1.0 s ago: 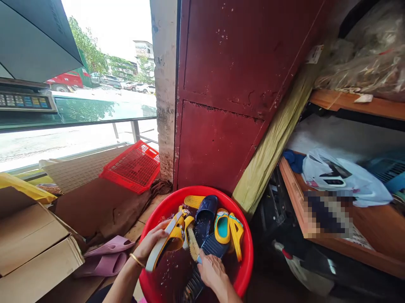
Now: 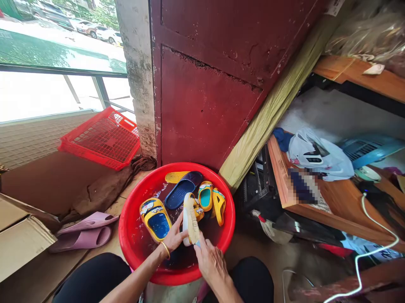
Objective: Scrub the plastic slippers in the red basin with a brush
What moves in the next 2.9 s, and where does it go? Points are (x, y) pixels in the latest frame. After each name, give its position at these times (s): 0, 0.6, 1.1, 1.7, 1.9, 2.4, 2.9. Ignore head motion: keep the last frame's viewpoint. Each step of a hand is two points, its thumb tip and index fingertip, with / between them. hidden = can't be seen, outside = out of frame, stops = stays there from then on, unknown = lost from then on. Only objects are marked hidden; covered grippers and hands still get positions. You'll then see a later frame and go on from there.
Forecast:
scrub brush with blue handle: (193, 226) (185, 256) (189, 244) (183, 248) (186, 238) (184, 239) (185, 226)
yellow cartoon slipper with blue insole: (188, 215) (184, 218) (183, 218) (179, 215) (181, 212) (182, 215) (181, 217)
left hand: (191, 229)/(187, 209) (176, 210)/(185, 212) (181, 215)/(181, 213) (178, 214)/(176, 210) (182, 216)/(176, 209) (181, 217)/(175, 209) (180, 219)/(175, 210)
right hand: (197, 246)/(197, 231) (195, 287)/(190, 267) (198, 266)/(196, 252) (196, 273)/(191, 255) (193, 260)/(191, 245) (193, 261)/(190, 247) (189, 234)/(187, 229)

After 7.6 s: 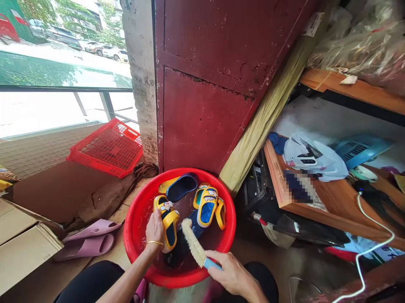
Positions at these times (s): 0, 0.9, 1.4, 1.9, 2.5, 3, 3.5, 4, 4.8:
scrub brush with blue handle: (195, 246) (194, 218) (199, 215) (202, 214) (205, 213) (203, 213) (206, 212) (207, 210) (192, 214)
yellow cartoon slipper with blue insole: (167, 223) (189, 238) (188, 234) (191, 237) (186, 238) (185, 238) (187, 236) (186, 234) (185, 238)
left hand: (157, 211)/(162, 212) (190, 231)/(190, 224) (189, 228)/(190, 222) (189, 235)/(195, 227) (193, 231)/(197, 231) (192, 232)/(195, 230) (189, 227)/(191, 225) (186, 243)/(182, 235) (171, 254)/(179, 237)
right hand: (212, 266)/(203, 256) (205, 246)/(199, 228) (207, 237)/(204, 222) unknown

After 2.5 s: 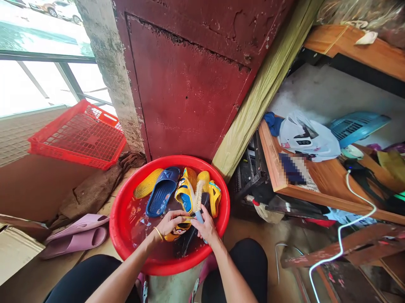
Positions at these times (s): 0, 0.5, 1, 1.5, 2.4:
scrub brush with blue handle: (198, 200) (197, 200) (200, 199) (201, 198) (185, 202)
left hand: (186, 220)/(190, 218) (186, 221)/(189, 218) (183, 215)/(185, 213) (180, 232)/(175, 223) (165, 242)/(173, 225)
right hand: (192, 220)/(201, 205) (192, 221)/(200, 205) (196, 216)/(202, 205) (199, 215)/(202, 202) (195, 224)/(191, 210)

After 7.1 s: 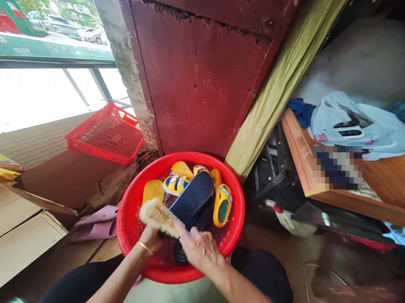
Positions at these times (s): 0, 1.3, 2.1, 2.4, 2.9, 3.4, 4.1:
scrub brush with blue handle: (161, 219) (204, 181) (168, 208) (198, 192) (199, 195) (178, 204) (201, 195)
navy blue slide slipper: (192, 198) (193, 210) (188, 203) (184, 207) (179, 205) (181, 200) (185, 207)
left hand: (167, 212)/(174, 209) (182, 223)/(181, 208) (175, 227)/(181, 219) (178, 220)/(174, 206) (170, 217)/(169, 215) (169, 219)/(169, 217) (169, 223)/(171, 211)
right hand: (184, 241)/(177, 222) (208, 204)/(209, 190) (195, 223)/(190, 207) (205, 214)/(205, 198) (204, 217)/(203, 201) (196, 226)/(191, 209) (207, 217)/(204, 202)

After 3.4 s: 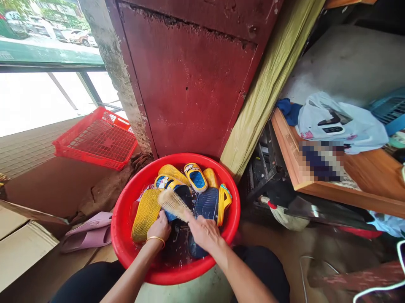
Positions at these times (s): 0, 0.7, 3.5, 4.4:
scrub brush with blue handle: (175, 205) (198, 196) (220, 194) (191, 210)
navy blue slide slipper: (178, 202) (181, 208) (187, 188) (204, 193)
left hand: (167, 222)/(167, 220) (167, 225)/(169, 214) (186, 186)/(182, 181) unknown
right hand: (194, 226)/(188, 210) (204, 217)/(201, 202) (231, 216)/(226, 202) (200, 223)/(194, 213)

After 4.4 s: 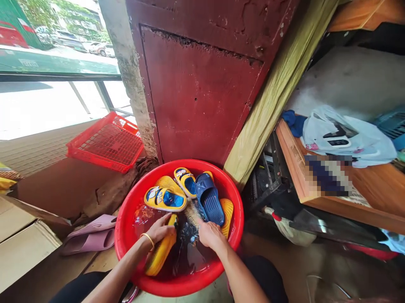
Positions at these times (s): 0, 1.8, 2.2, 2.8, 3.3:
scrub brush with blue handle: (194, 216) (192, 243) (181, 242) (198, 244) (195, 227)
yellow slipper with textured sole: hidden (178, 218) (171, 217) (182, 217) (166, 207)
right hand: (202, 231)/(196, 219) (181, 226)/(179, 219) (183, 254)/(176, 243) (185, 227)/(182, 224) (210, 246)/(201, 233)

